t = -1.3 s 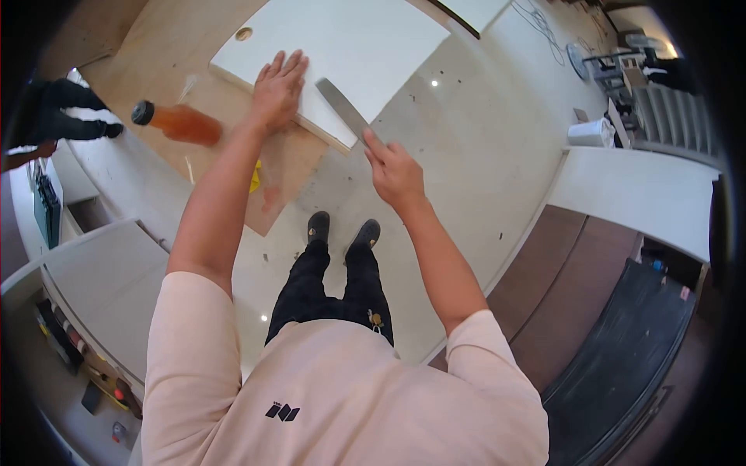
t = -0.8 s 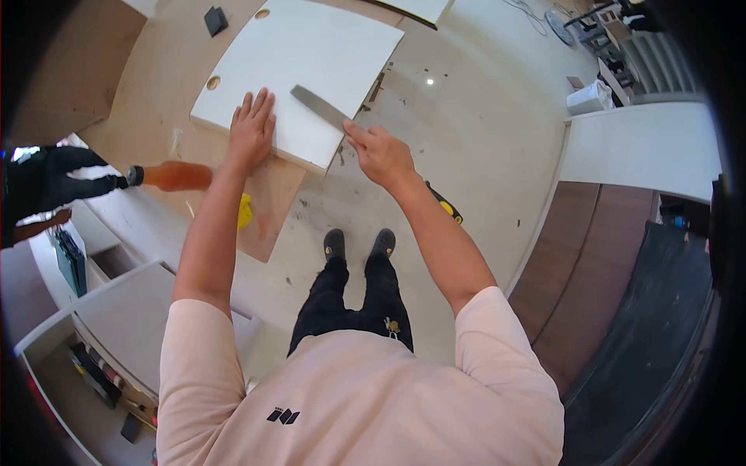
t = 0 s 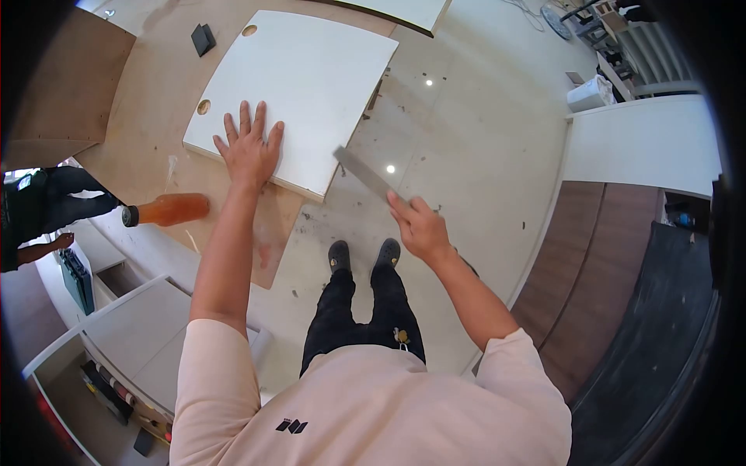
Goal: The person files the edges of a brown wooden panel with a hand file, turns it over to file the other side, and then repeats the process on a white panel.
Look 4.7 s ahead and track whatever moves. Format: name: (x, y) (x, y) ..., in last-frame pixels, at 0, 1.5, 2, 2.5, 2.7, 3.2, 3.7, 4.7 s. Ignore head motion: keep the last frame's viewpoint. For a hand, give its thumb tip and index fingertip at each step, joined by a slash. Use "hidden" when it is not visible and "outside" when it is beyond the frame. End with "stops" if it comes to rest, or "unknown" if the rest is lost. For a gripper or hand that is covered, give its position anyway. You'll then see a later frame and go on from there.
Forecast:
flat metal hand file with black and yellow handle: (369, 177) (374, 143) (346, 103) (361, 53) (390, 105) (371, 81) (397, 84) (379, 36)
left hand: (279, 126)/(260, 104) (299, 101)/(270, 86) unknown
right hand: (392, 209)/(385, 190) (401, 176)/(392, 158) (382, 137)/(372, 120) (385, 88)/(376, 73) (423, 139)/(413, 121) (404, 113)/(394, 97) (425, 114)/(415, 98) (404, 66)/(397, 56)

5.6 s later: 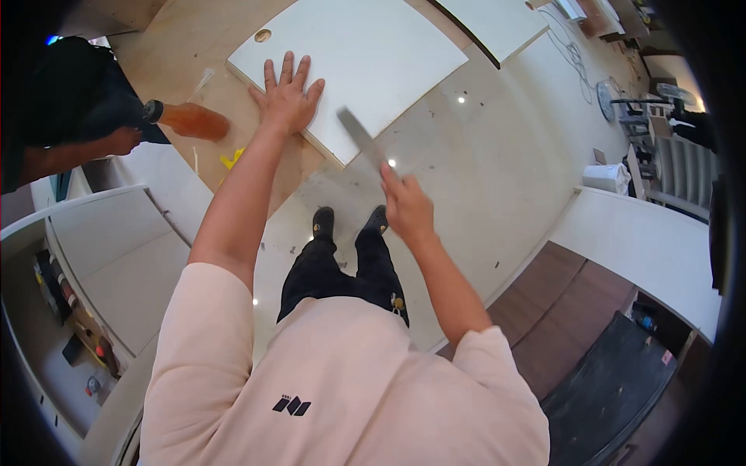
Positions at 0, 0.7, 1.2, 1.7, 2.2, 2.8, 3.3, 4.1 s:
flat metal hand file with black and yellow handle: (366, 142) (356, 133) (358, 177) (344, 139) (374, 111) (382, 152) (378, 175) (364, 167)
right hand: (384, 183)/(381, 162) (373, 179)/(371, 158) (372, 210)/(370, 190) (364, 180)/(361, 159) (385, 158)/(386, 137) (398, 196)/(397, 177) (394, 206)/(391, 188) (382, 210)/(379, 190)

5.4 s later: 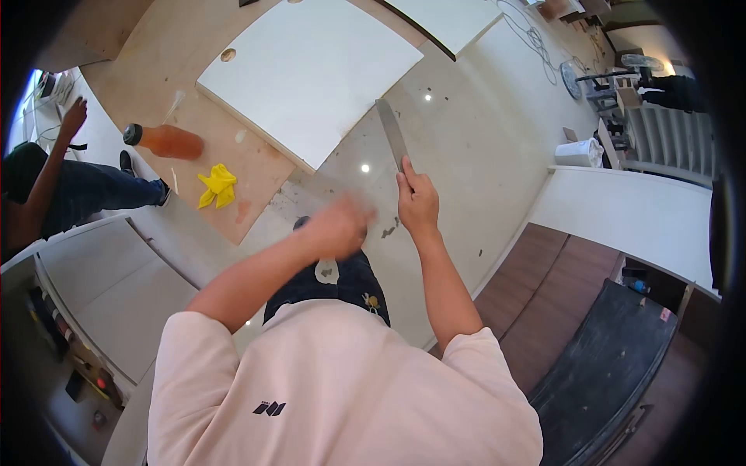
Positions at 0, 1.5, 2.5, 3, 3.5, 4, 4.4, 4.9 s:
flat metal hand file with black and yellow handle: (394, 136) (353, 120) (360, 97) (373, 62) (302, 106) (375, 216) (381, 256) (381, 200)
left hand: (358, 243)/(369, 215) (304, 93)/(291, 70) (298, 92)/(290, 71) (353, 104)/(350, 88) (331, 143)/(311, 143) (413, 222)/(396, 228) (416, 257)/(400, 261) (411, 202)/(386, 213)
right hand: (398, 177)/(401, 158) (374, 158)/(370, 141) (378, 133)/(375, 117) (376, 81)/(368, 80) (367, 124)/(336, 112) (356, 159)/(323, 126) (370, 99)/(354, 78) (386, 52)/(379, 29)

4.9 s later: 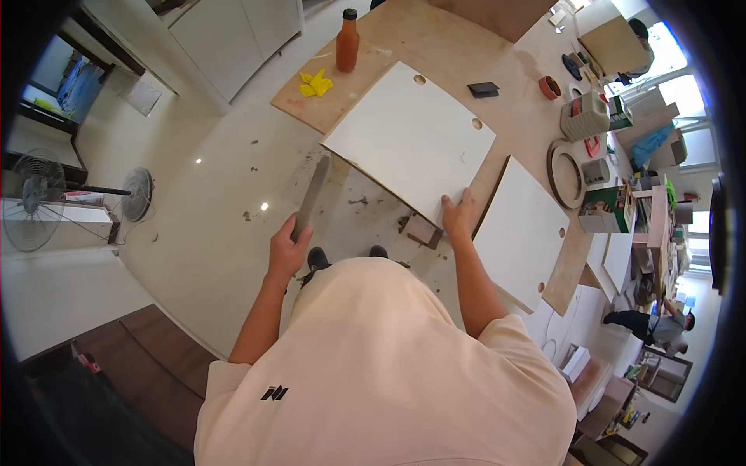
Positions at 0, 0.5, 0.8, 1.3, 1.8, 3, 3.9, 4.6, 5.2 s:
flat metal hand file with black and yellow handle: (309, 200) (336, 181) (382, 154) (349, 160) (337, 173) (403, 169) (388, 169) (382, 167) (352, 170)
left hand: (310, 227)/(299, 209) (326, 215)/(325, 192) (358, 186)/(363, 164) (333, 193)/(335, 172) (324, 212)/(327, 190) (377, 201)/(385, 180) (366, 199)/(372, 177) (361, 201)/(369, 179) (342, 203)/(345, 181)
right hand: (445, 198)/(466, 190) (454, 144)/(474, 140) (454, 145)/(477, 141) (462, 144)/(487, 150) stops

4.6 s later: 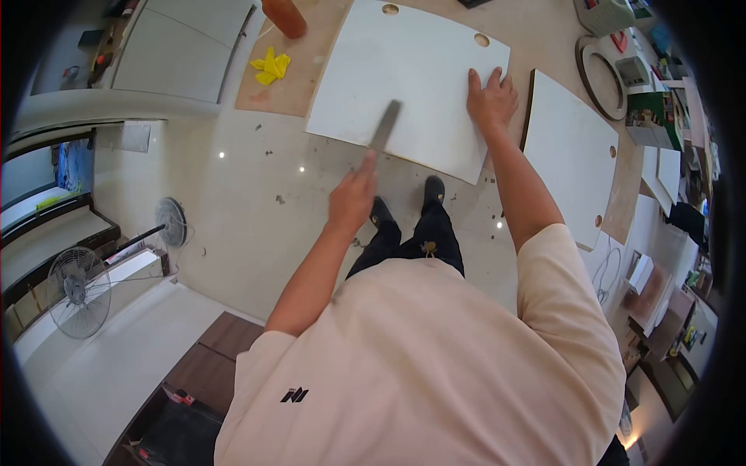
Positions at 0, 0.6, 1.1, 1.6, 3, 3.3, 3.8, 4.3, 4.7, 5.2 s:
flat metal hand file with black and yellow handle: (382, 133) (349, 148) (345, 171) (362, 135) (431, 143) (380, 166) (403, 150) (418, 129) (411, 128) (411, 131)
left hand: (372, 179)/(372, 153) (350, 189)/(345, 165) (344, 215)/(337, 192) (359, 180)/(354, 156) (421, 187)/(421, 161) (377, 211)/(373, 187) (394, 195)/(394, 170) (407, 174)/(406, 148) (399, 174)/(397, 147) (396, 173)/(398, 145)

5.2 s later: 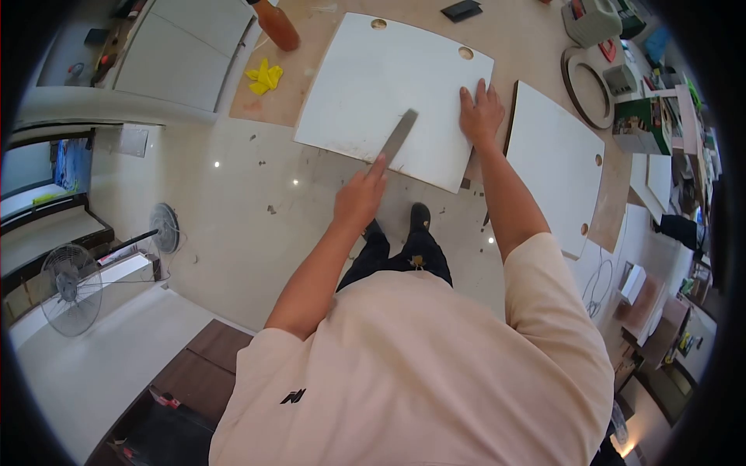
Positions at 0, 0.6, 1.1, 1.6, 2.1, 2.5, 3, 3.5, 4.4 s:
flat metal hand file with black and yellow handle: (394, 141) (357, 159) (387, 139) (380, 144) (359, 156) (395, 151) (427, 147) (433, 150) (446, 169)
left hand: (379, 182)/(381, 155) (352, 205)/(348, 179) (377, 182)/(377, 156) (371, 187)/(370, 161) (356, 201)/(352, 175) (386, 195)/(383, 170) (415, 188)/(414, 164) (420, 192)/(420, 167) (437, 211)/(435, 189)

